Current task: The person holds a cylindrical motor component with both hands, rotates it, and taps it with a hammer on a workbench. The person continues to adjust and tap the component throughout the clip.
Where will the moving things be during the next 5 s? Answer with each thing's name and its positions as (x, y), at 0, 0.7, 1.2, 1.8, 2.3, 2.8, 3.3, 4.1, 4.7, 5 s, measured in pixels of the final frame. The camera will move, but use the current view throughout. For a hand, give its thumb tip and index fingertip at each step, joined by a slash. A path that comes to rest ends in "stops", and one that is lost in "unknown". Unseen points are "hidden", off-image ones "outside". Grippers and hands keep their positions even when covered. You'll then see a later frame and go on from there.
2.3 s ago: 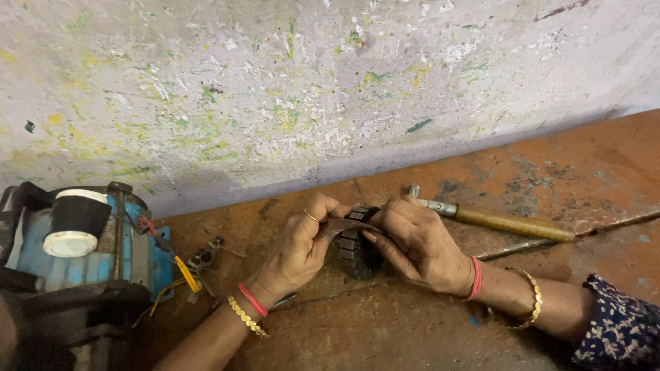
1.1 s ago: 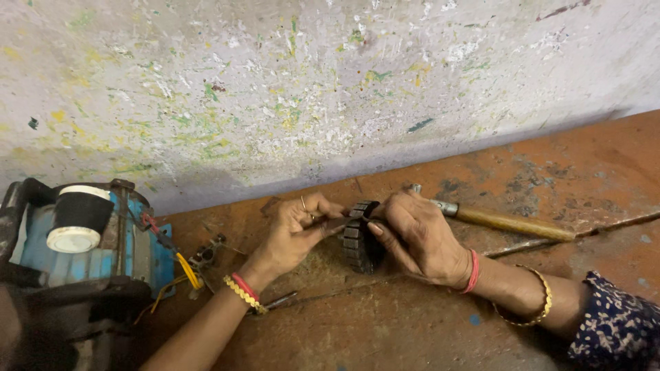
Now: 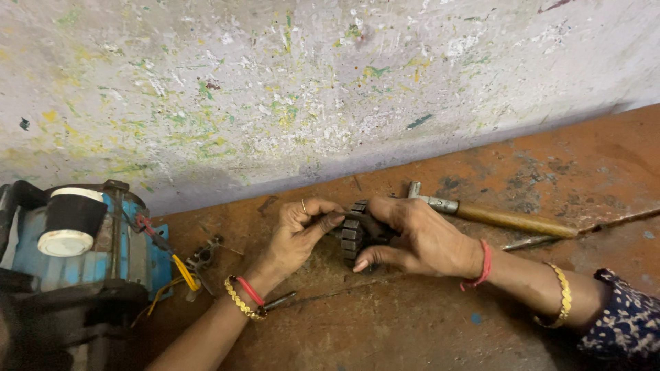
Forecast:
dark folded sandpaper strip: (367, 222) (366, 218) (360, 210) (359, 210) (358, 206) (357, 208) (366, 217) (362, 203) (377, 179) (360, 201)
left hand: (340, 219)/(344, 215) (342, 212)/(349, 213) (336, 203)/(332, 219) (333, 202)/(336, 216) (334, 199)/(329, 218) (334, 199)/(321, 221) (340, 208)/(339, 220) (334, 204)/(338, 219) (359, 250)/(351, 191) (362, 254)/(357, 214)
right hand: (362, 270)/(392, 233) (357, 263)/(397, 235) (355, 261)/(389, 230) (354, 259)/(388, 232) (354, 254)/(379, 225) (352, 256)/(381, 229) (351, 258)/(388, 232) (369, 208)/(390, 210) (399, 176)/(402, 187) (375, 211)/(392, 211)

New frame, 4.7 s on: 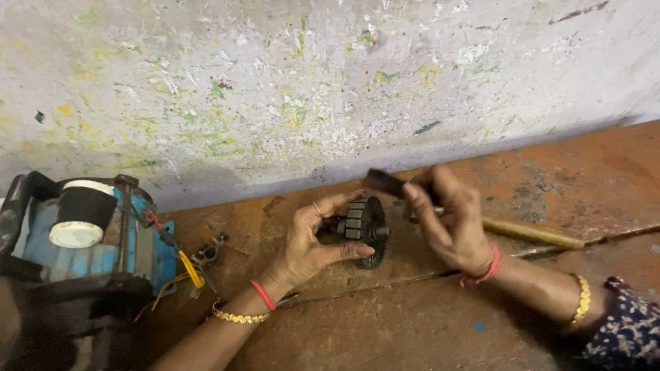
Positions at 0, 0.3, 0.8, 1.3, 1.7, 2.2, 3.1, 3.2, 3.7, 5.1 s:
dark folded sandpaper strip: (388, 184) (370, 206) (366, 211) (363, 214) (375, 222) (366, 216) (378, 218) (369, 212) (369, 212) (377, 219)
left hand: (368, 255)/(362, 196) (371, 259)/(367, 218) (347, 212)/(352, 199) (344, 222)/(340, 220) (347, 224)/(345, 220) (340, 210)/(339, 214) (351, 212)/(351, 221) (345, 205)/(347, 214) (344, 205)/(345, 215) (349, 213)/(350, 218)
right hand: (410, 183)/(413, 194) (385, 217)/(402, 217) (374, 225)/(385, 219) (376, 228)/(386, 219) (367, 264)/(386, 234) (363, 253)/(393, 231) (364, 250)/(398, 235) (364, 248)/(394, 229) (361, 247)/(395, 231) (364, 249)/(394, 236)

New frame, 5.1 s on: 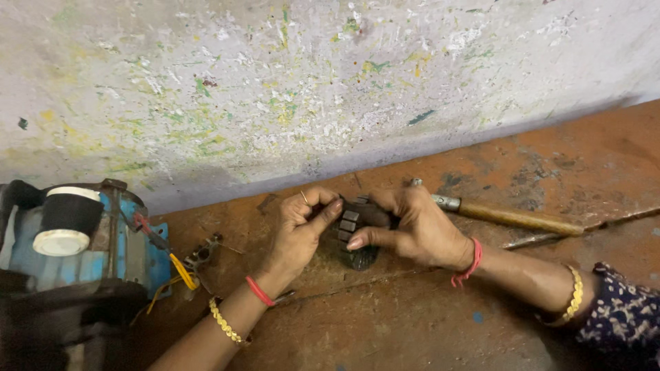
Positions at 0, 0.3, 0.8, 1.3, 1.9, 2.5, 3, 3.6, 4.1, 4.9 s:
dark slotted cylindrical motor core: (360, 233) (359, 228) (359, 229) (358, 232) (360, 234) (359, 233) (360, 233) (360, 235) (362, 234) (367, 244)
dark folded sandpaper strip: (367, 212) (358, 202) (363, 206) (366, 210) (368, 214) (361, 207) (362, 207) (363, 211) (368, 192) (373, 200)
left hand: (339, 208)/(340, 213) (333, 196)/(333, 207) (338, 200)/(340, 212) (340, 203)/(341, 211) (341, 205)/(341, 212) (336, 203)/(336, 214) (337, 203)/(340, 214) (344, 225)/(346, 198) (363, 283)/(358, 197) (369, 286)/(369, 226)
right hand: (354, 244)/(384, 229) (354, 235)/(388, 219) (354, 237)/(391, 224) (354, 239)/(375, 222) (354, 244)/(385, 233) (356, 242)/(387, 222) (359, 235)/(389, 221) (364, 224)/(383, 220) (382, 199)/(395, 201) (389, 203)/(395, 214)

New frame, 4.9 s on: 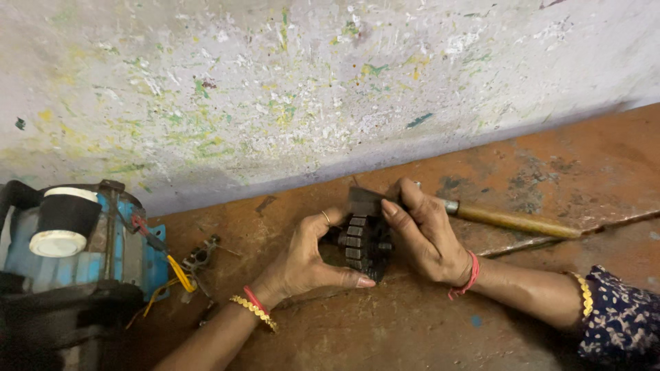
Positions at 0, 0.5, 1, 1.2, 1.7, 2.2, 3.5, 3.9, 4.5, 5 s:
dark folded sandpaper strip: (372, 201) (371, 206) (368, 210) (369, 212) (369, 217) (366, 217) (374, 224) stops
left hand: (368, 287)/(368, 227) (340, 226)/(352, 204) (341, 224)/(340, 209) (339, 221)/(342, 205) (345, 219)/(346, 210) (343, 223)/(339, 219) (349, 218)/(344, 226) (344, 216)/(339, 228) stops
right hand: (389, 204)/(395, 215) (382, 211)/(394, 210) (378, 226)/(392, 220) (376, 227)/(396, 227) (373, 230)/(392, 229) (367, 260)/(397, 224) (360, 256)/(402, 234) (356, 260)/(392, 243) (357, 258)/(388, 241) (358, 258)/(398, 240)

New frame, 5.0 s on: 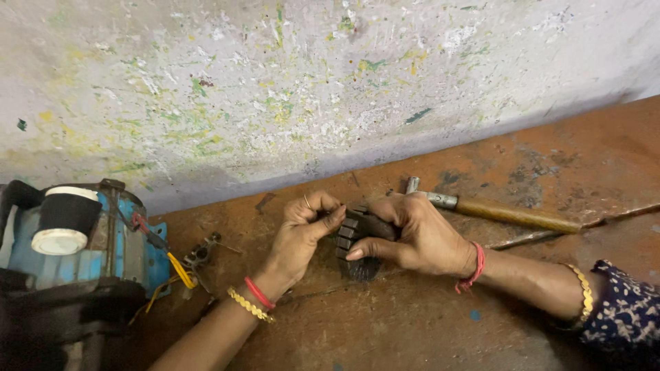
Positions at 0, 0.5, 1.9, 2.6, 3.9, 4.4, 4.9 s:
dark folded sandpaper strip: (369, 223) (366, 213) (358, 212) (358, 205) (360, 208) (360, 206) (353, 200)
left hand: (342, 212)/(338, 220) (338, 204)/(332, 215) (334, 210)/(336, 210) (333, 200)/(335, 203) (337, 211)/(336, 207) (337, 206)/(341, 202) (333, 210)/(329, 207)
right hand: (356, 255)/(396, 236) (355, 246)/(393, 228) (374, 224)/(385, 222) (372, 220)/(384, 210) (370, 220)/(382, 208) (372, 223)/(379, 215) (373, 208)/(378, 200)

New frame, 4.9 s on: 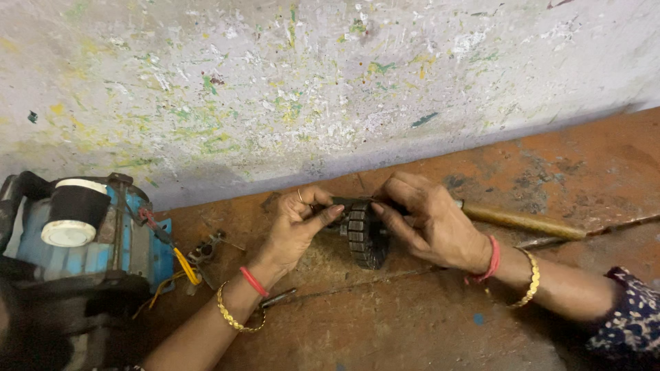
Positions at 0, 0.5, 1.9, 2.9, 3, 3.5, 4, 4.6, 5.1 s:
dark folded sandpaper strip: (359, 202) (365, 204) (372, 224) (372, 223) (373, 222) (373, 220) (365, 201) (371, 206) (365, 206)
left hand: (338, 211)/(335, 209) (341, 206)/(341, 204) (345, 214)/(342, 217) (344, 212)/(338, 217) (347, 210)/(339, 217) (345, 210)/(343, 212) (339, 207)/(339, 206) (336, 219)/(356, 202) (339, 211)/(342, 198)
right hand: (379, 210)/(385, 202) (383, 216)/(384, 206) (357, 263)/(402, 241) (356, 259)/(405, 237) (359, 260)/(404, 236) (358, 260)/(403, 238) (380, 211)/(388, 221) (375, 226)/(390, 223) (378, 216)/(394, 215)

